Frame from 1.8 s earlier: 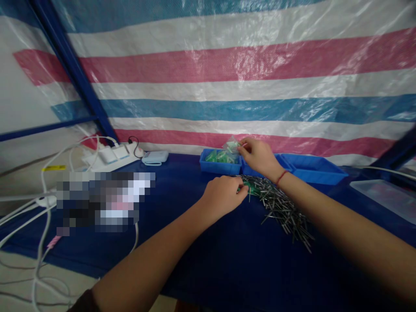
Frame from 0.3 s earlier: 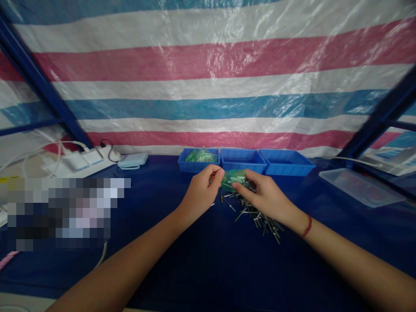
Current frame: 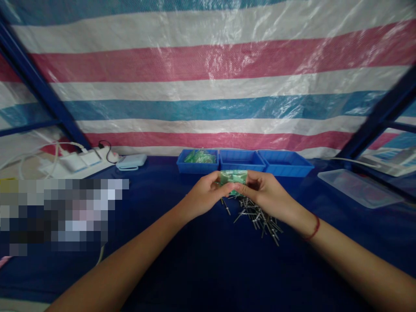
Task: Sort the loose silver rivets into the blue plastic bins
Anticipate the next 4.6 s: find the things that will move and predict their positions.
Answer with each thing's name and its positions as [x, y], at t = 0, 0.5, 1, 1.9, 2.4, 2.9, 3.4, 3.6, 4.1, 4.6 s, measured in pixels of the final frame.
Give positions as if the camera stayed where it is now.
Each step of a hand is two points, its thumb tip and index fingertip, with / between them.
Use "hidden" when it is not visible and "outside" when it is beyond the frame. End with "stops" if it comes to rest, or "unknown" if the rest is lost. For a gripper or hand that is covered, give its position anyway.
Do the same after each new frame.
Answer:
small green plastic packet: [233, 179] [238, 174] [227, 177] [188, 158] hidden hidden hidden hidden hidden hidden
left hand: [235, 183]/[232, 183] [216, 163]/[233, 177] [232, 177]/[234, 177] [231, 198]/[229, 205] [226, 196]/[228, 185] [232, 200]/[237, 191] [232, 201]/[234, 195] [231, 202]/[234, 195] [234, 188]/[226, 172] [230, 177]/[233, 184]
right hand: [232, 185]/[233, 186] [252, 175]/[241, 175] [239, 185]/[234, 169] [194, 153]/[194, 157] [247, 181]/[245, 184] [249, 180]/[242, 180] [246, 175]/[244, 177] [242, 179]/[243, 176] [249, 170]/[254, 168] [239, 185]/[245, 190]

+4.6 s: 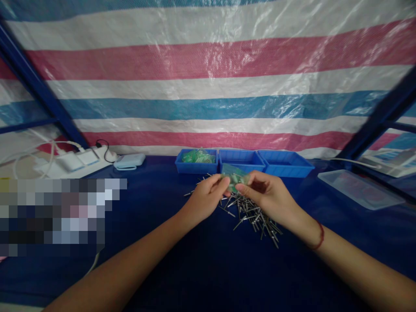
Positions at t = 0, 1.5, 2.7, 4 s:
small green plastic packet: hidden [232, 185] [236, 182] [226, 175]
left hand: [229, 178]/[232, 185] [214, 180]/[218, 172] [228, 196]/[227, 180] [229, 175]/[226, 177]
right hand: [238, 186]/[244, 191] [220, 152]/[220, 159] [240, 176]/[238, 181] [242, 181]/[237, 170]

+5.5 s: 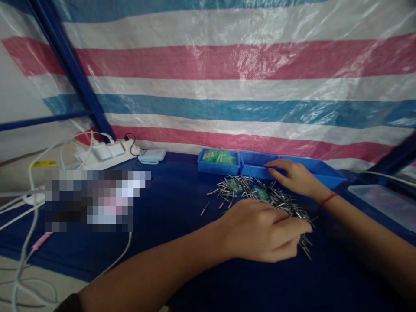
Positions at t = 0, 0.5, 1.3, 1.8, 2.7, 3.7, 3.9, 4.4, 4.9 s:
small green plastic packet: [261, 194] [261, 194] [261, 194] [264, 190] [261, 176] [262, 182] [260, 182] [273, 161] [217, 157]
left hand: [299, 234]/[306, 229] [298, 239]/[303, 236] [293, 249]/[290, 249] [286, 242]/[286, 240] [259, 177]/[253, 179] [265, 178]/[261, 181] [266, 180]/[261, 183] [262, 188]/[246, 170] [261, 202]/[263, 205]
right hand: [270, 169]/[263, 166] [270, 172]/[263, 169] [260, 193]/[258, 190] [264, 188]/[260, 183] [267, 183]/[268, 178] [270, 190]/[269, 178] [266, 189]/[266, 187] [277, 165]/[281, 169] [227, 163]/[225, 164]

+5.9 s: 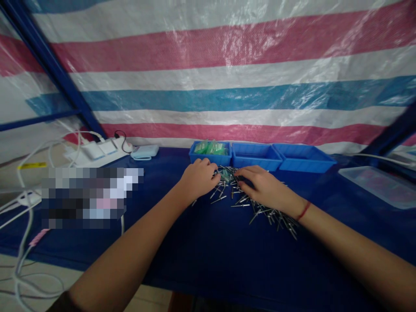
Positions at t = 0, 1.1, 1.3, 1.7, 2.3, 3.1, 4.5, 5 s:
small green plastic packet: [226, 174] [232, 168] [238, 165] [247, 168] [243, 165] [244, 175] hidden hidden
pile of silver rivets: [261, 203] [261, 203] [261, 203] [261, 203] [261, 203] [261, 203] [261, 203] [256, 192]
left hand: [221, 174]/[217, 171] [231, 174]/[231, 166] [236, 171]/[235, 162] [248, 171]/[247, 169] [241, 166]/[243, 167] [251, 173]/[249, 174] [236, 224]/[232, 185] [245, 219]/[239, 174]
right hand: [241, 182]/[233, 177] [237, 178]/[237, 164] [239, 173]/[239, 172] [249, 176]/[246, 174] [263, 167]/[255, 159] [253, 176]/[250, 171] [279, 200]/[275, 172] [265, 215]/[257, 177]

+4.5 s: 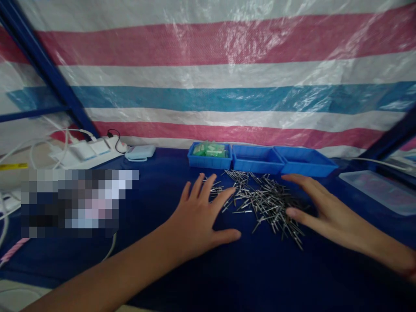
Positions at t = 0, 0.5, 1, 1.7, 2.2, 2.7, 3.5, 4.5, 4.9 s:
pile of silver rivets: [266, 201] [258, 199] [259, 194] [268, 198] [275, 200] [280, 197] stops
single silver rivet: hidden hidden hidden hidden hidden [266, 178] [265, 188] [269, 193] [282, 171]
left hand: [239, 234]/[234, 191] [248, 227]/[240, 178] [261, 207]/[262, 180] [252, 193]/[258, 176] [253, 191]/[261, 185] [252, 190]/[258, 182] [260, 191]/[262, 188] [259, 192]/[266, 194] [256, 188]/[261, 178]
right hand: [284, 207]/[279, 177] [268, 222]/[260, 182] [268, 201]/[259, 186] [269, 179]/[267, 173] [268, 184]/[259, 178] [272, 181]/[265, 180] [269, 193]/[263, 190] [271, 200]/[265, 190] [283, 174]/[280, 174]

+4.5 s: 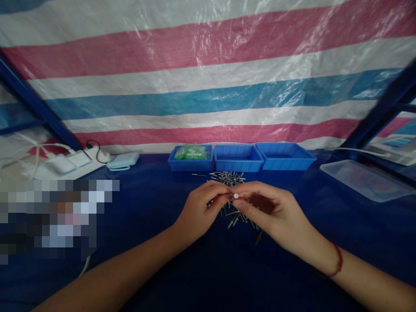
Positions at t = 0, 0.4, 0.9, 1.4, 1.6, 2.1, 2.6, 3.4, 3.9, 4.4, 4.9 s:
single silver rivet: [235, 196] [249, 172] [262, 163] hidden hidden hidden hidden hidden hidden hidden hidden
single silver rivet: hidden hidden hidden hidden hidden hidden [239, 195] [233, 195] [233, 192] [231, 193] hidden
left hand: [228, 195]/[235, 196] [225, 191]/[231, 180] [217, 200]/[230, 201] [244, 225]/[244, 220] [243, 223]/[237, 219] [236, 215]/[232, 215] [234, 203]/[235, 205] [236, 200]/[236, 201] [230, 196]/[233, 192] [233, 199]/[230, 190] [230, 206]/[235, 204]
right hand: [234, 203]/[229, 193] [249, 175]/[248, 175] [262, 164]/[261, 163] [250, 183]/[250, 189] [247, 188]/[246, 194] [243, 191]/[242, 199] [239, 187]/[241, 200] [237, 198]/[231, 194] [236, 197]/[234, 193] [238, 190]/[234, 197] [260, 159]/[259, 158]

